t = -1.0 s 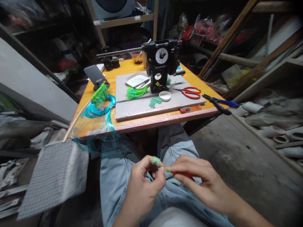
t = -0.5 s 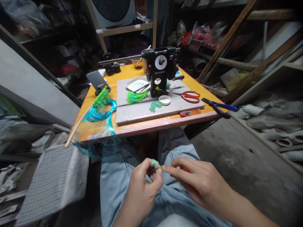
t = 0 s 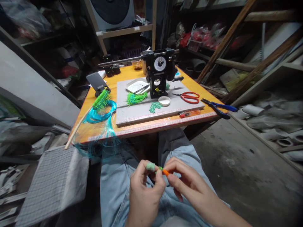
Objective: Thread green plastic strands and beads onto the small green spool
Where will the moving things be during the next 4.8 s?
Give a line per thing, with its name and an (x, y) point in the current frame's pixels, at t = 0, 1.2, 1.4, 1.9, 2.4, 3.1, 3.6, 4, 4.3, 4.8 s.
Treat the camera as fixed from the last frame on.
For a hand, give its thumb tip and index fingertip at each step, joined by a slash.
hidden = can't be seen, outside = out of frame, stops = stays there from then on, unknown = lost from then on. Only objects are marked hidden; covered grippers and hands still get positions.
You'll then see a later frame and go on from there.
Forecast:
green plastic strand: (160, 168) (161, 170) (159, 165) (162, 161) (164, 163) (165, 166) (166, 163) (162, 159) (158, 158) (157, 159)
small orange-handled tool: (167, 173) (181, 166) (233, 128) (222, 110) (203, 177) (197, 180) (230, 143) (213, 107) (194, 93) (200, 179)
blue-handled pliers: (218, 108) (218, 108) (218, 108) (217, 103) (186, 166) (184, 169) (213, 128) (212, 102) (213, 103) (216, 105)
red-handled scissors: (187, 97) (187, 97) (187, 97) (187, 97) (187, 97) (187, 97) (187, 97) (187, 97) (187, 97) (188, 174)
left hand: (159, 170)/(158, 175) (158, 172)/(155, 178) (155, 168)/(151, 175) (157, 165)/(154, 174) (160, 166)/(156, 176) (164, 174)/(170, 188) (163, 167)/(170, 177) (157, 165)/(163, 179) (152, 163)/(159, 178) (152, 163)/(162, 177)
right hand: (167, 173)/(164, 180) (188, 168)/(175, 155) (222, 128)/(216, 117) (216, 107)/(218, 104) (186, 171)/(182, 173) (183, 174)/(180, 174) (212, 135)/(205, 130) (207, 103)/(209, 101) (190, 95)/(189, 92) (184, 188)/(176, 173)

